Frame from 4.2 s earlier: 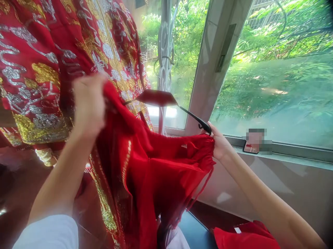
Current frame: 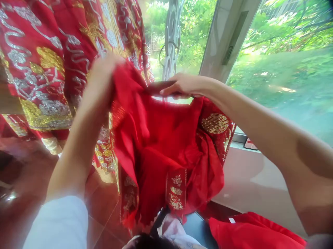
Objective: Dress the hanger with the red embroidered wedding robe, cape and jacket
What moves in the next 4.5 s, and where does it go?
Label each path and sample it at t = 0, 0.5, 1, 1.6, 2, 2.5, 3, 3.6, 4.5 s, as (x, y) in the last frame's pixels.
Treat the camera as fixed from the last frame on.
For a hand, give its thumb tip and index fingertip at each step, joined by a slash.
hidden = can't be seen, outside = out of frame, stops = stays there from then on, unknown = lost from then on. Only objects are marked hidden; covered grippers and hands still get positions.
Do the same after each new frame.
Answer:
red gold-embroidered drawstring garment: hidden (169, 153) (165, 148) (163, 157) (168, 149) (165, 149) (167, 152) (161, 152) (170, 144)
black hanger with dark red top: (161, 89) (167, 88) (168, 88) (168, 88) (168, 88) (168, 88) (168, 88) (168, 88) (177, 86)
right hand: (158, 94)/(166, 93) (194, 92)/(196, 94) (212, 97)/(209, 108) (197, 98)/(193, 97) unknown

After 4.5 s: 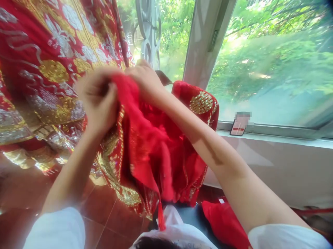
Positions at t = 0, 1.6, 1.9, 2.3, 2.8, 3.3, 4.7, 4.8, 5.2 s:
red gold-embroidered drawstring garment: (156, 145) (170, 148) (165, 146) (163, 147) (160, 143) (160, 148) (131, 154) (129, 155) (139, 156)
black hanger with dark red top: (159, 78) (149, 80) (147, 81) (147, 81) (147, 81) (147, 81) (144, 82) stops
right hand: (123, 81)/(132, 89) (199, 80)/(201, 93) (215, 65)/(210, 89) (204, 87)/(192, 84) (153, 164)/(149, 164) (144, 161)/(145, 170) (95, 98)/(101, 93) (90, 91)/(96, 93) (95, 94)/(105, 101)

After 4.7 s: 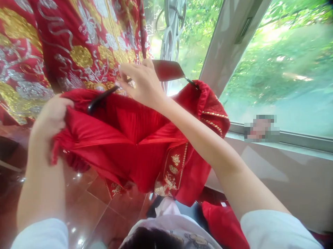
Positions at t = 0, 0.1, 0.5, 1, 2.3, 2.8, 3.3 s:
red gold-embroidered drawstring garment: (140, 142) (138, 142) (148, 144) (165, 147) (140, 141) (158, 142) (171, 128)
right hand: (115, 82)/(120, 79) (112, 75)/(116, 78) (114, 80)/(122, 87) (119, 76)/(124, 88) (135, 95)/(143, 104) (129, 135)/(130, 133) (161, 142)/(161, 139)

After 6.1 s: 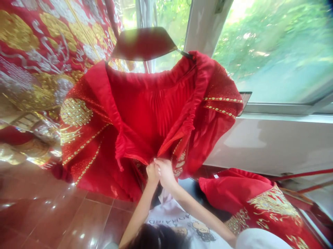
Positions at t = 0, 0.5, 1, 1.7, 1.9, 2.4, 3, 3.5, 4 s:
red gold-embroidered drawstring garment: (153, 131) (151, 127) (151, 126) (148, 126) (151, 125) (165, 120) (151, 123) (149, 123) (147, 126)
right hand: (153, 159)/(158, 167) (157, 156)/(161, 164) (159, 155)/(161, 163) (163, 148)/(162, 158) (164, 147)/(161, 157) (170, 133)/(170, 141) (160, 134)/(158, 145) (160, 136)/(159, 140) (168, 141)/(169, 146)

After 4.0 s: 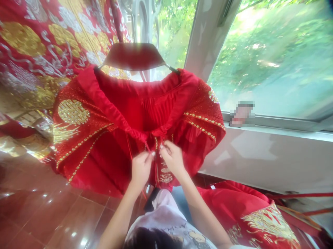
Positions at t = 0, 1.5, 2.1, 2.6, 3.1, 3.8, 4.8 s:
red gold-embroidered drawstring garment: (142, 130) (145, 131) (144, 131) (144, 130) (144, 131) (143, 131) (145, 138)
left hand: (155, 153)/(155, 162) (147, 146)/(138, 146) (146, 157)/(144, 155) (124, 166)/(123, 167) (132, 166)/(136, 157) (137, 161)/(138, 158) (31, 94)/(27, 90)
right hand: (160, 147)/(161, 152) (148, 157)/(150, 161) (146, 159)/(149, 162) (147, 160)/(151, 164) (148, 162)/(153, 165) (150, 160)/(155, 165) (209, 99)/(209, 105)

